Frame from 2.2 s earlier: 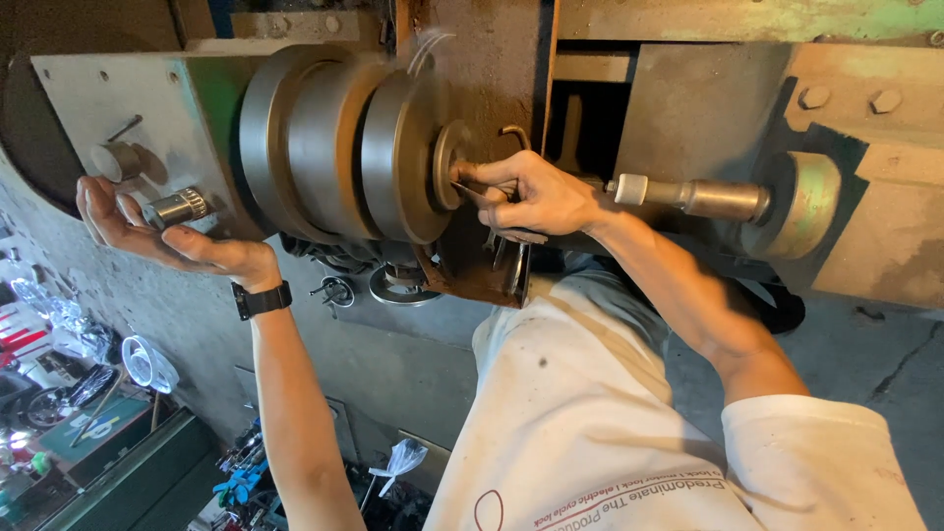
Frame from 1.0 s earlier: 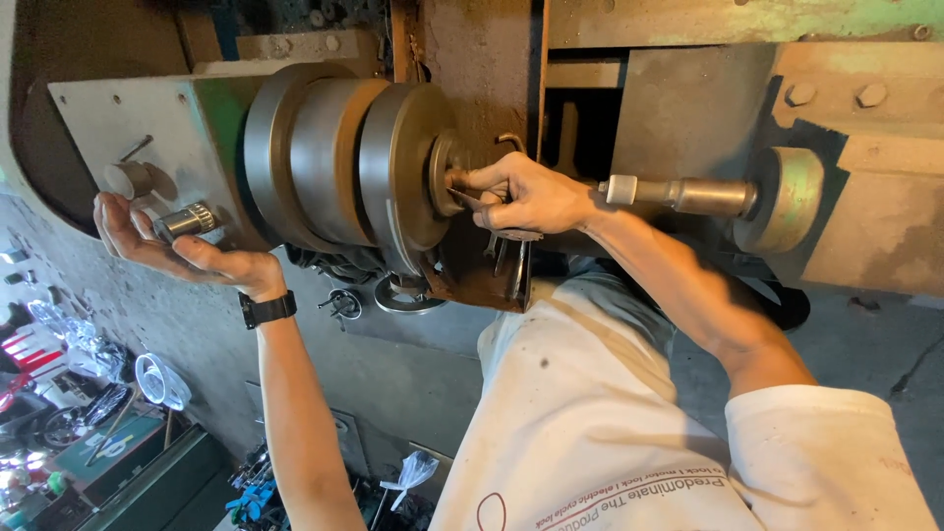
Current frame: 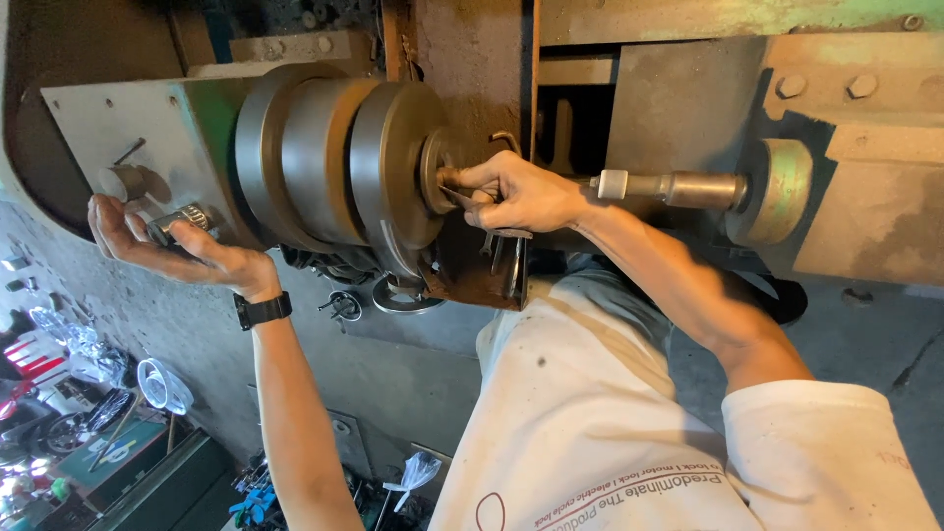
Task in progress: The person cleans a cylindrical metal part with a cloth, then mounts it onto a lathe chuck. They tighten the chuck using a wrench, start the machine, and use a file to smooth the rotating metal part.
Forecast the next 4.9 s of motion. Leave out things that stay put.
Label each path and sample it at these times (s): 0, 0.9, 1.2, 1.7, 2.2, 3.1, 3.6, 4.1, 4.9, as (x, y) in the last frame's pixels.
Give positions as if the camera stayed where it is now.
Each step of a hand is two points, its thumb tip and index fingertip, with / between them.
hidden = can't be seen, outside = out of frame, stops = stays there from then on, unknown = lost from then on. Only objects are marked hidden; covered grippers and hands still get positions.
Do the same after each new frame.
left hand: (177, 229)/(105, 217) (177, 229)/(111, 209) (178, 228)/(113, 208) (179, 230)/(112, 209) (177, 225)/(111, 210) (166, 232)/(97, 214) (165, 245)/(88, 224) (174, 242)/(92, 221) (176, 232)/(98, 217)
right hand: (468, 220)/(437, 213) (475, 222)/(436, 208) (471, 221)/(441, 214) (474, 222)/(454, 222) (468, 225)/(443, 217) (475, 229)/(488, 222) (472, 228)/(493, 225) (478, 227)/(477, 225) (471, 225)/(455, 223)

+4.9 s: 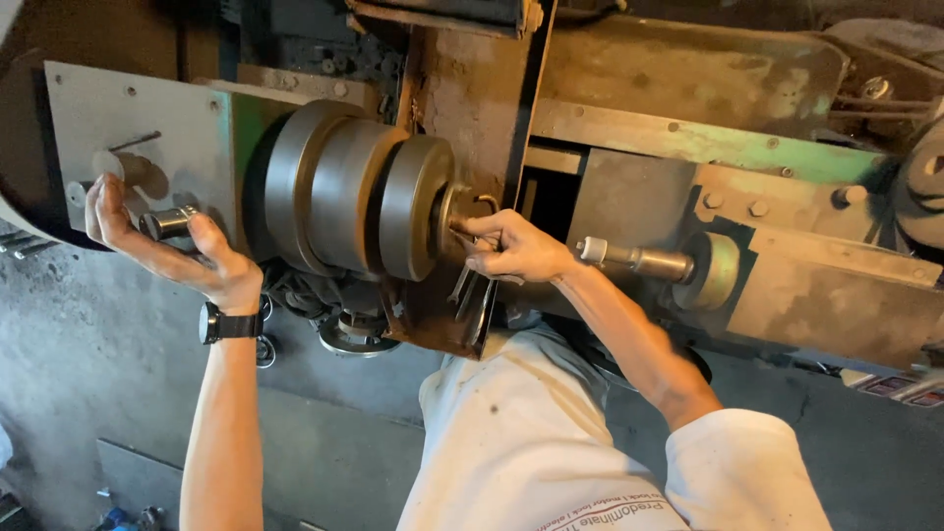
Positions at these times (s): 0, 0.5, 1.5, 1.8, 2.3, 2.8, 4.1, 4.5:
left hand: (192, 220)/(110, 190) (188, 221)/(109, 184) (186, 212)/(106, 185) (186, 211)/(109, 184) (183, 212)/(105, 185) (199, 217)/(110, 187) (198, 223)/(121, 205) (192, 229)/(109, 204)
right hand: (468, 262)/(454, 258) (467, 262)/(443, 250) (471, 263)/(465, 262) (475, 264)/(459, 260) (471, 265)/(460, 260) (481, 264)/(472, 257) (482, 267)/(490, 268) (477, 264)/(482, 260)

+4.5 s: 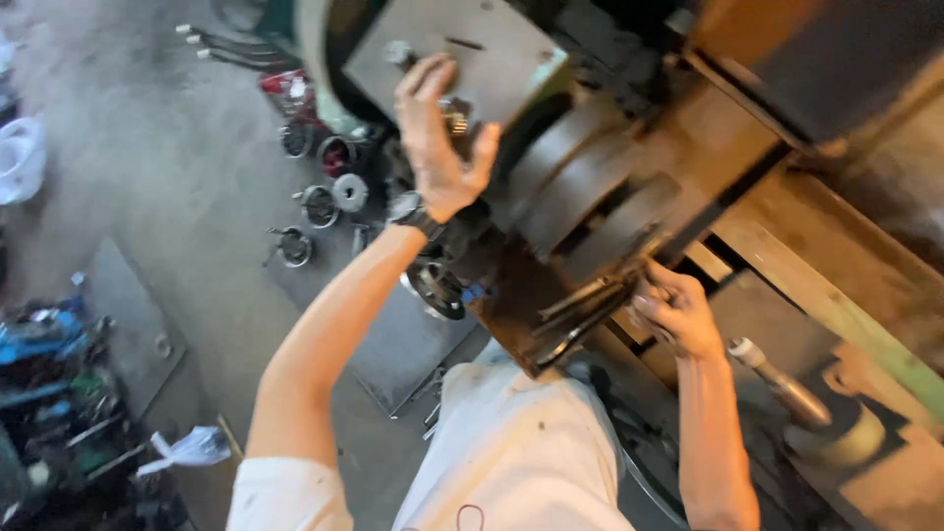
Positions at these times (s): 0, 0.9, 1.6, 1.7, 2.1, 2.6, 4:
small flat metal file: (646, 291) (641, 277) (666, 324) (669, 318) (656, 288) (653, 269) (631, 291)
left hand: (488, 124)/(451, 68) (499, 111)/(466, 54) (476, 110)/(456, 70) (477, 109)/(456, 69) (485, 108)/(466, 68) (495, 108)/(477, 70) (496, 107)/(484, 71)
right hand: (633, 294)/(637, 294) (632, 292)/(625, 284) (667, 330)/(655, 326) (666, 327)/(664, 315) (663, 301)/(652, 296) (652, 278)/(647, 269) (622, 285)/(622, 245)

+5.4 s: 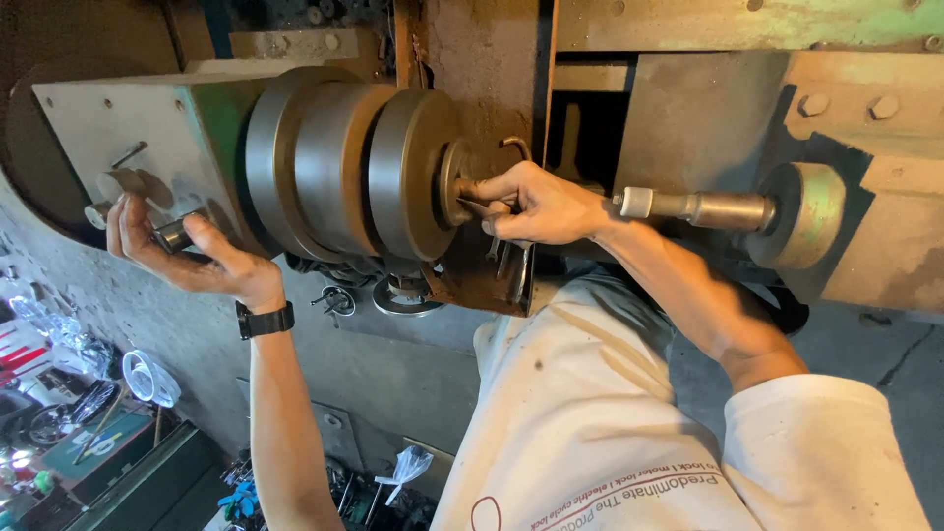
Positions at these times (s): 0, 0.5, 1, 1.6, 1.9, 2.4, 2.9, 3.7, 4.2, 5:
small flat metal file: (482, 209) (481, 209) (485, 210) (483, 208) (488, 211) (486, 211) (484, 210) (668, 279) hidden hidden
left hand: (186, 224)/(134, 202) (183, 226)/(129, 203) (185, 226)/(138, 204) (186, 222)/(135, 201) (189, 226)/(141, 203) (188, 226)/(141, 202) (189, 230)/(141, 201) (180, 267)/(130, 238) unknown
right hand: (486, 225)/(467, 231) (490, 226)/(477, 233) (490, 227)/(474, 233) (489, 228)/(477, 234) (496, 230)/(468, 230) (492, 229)/(505, 233) (493, 229)/(512, 224) (695, 299)/(697, 291) outside (840, 301)/(827, 319)

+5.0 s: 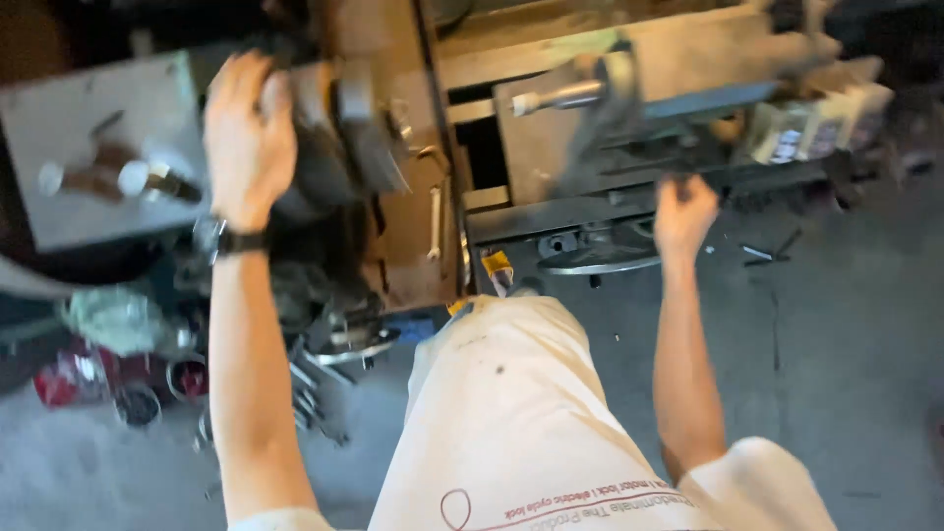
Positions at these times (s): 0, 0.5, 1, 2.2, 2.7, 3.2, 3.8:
steel wrench: (435, 221) (435, 221) (430, 211) (439, 184) (415, 162) (440, 162) (404, 172)
right hand: (665, 180)/(666, 195) (430, 261)/(431, 253) (445, 232)/(448, 234) (445, 199)/(435, 159) (418, 188)/(418, 182) (435, 177)/(441, 140) (417, 197)/(406, 165)

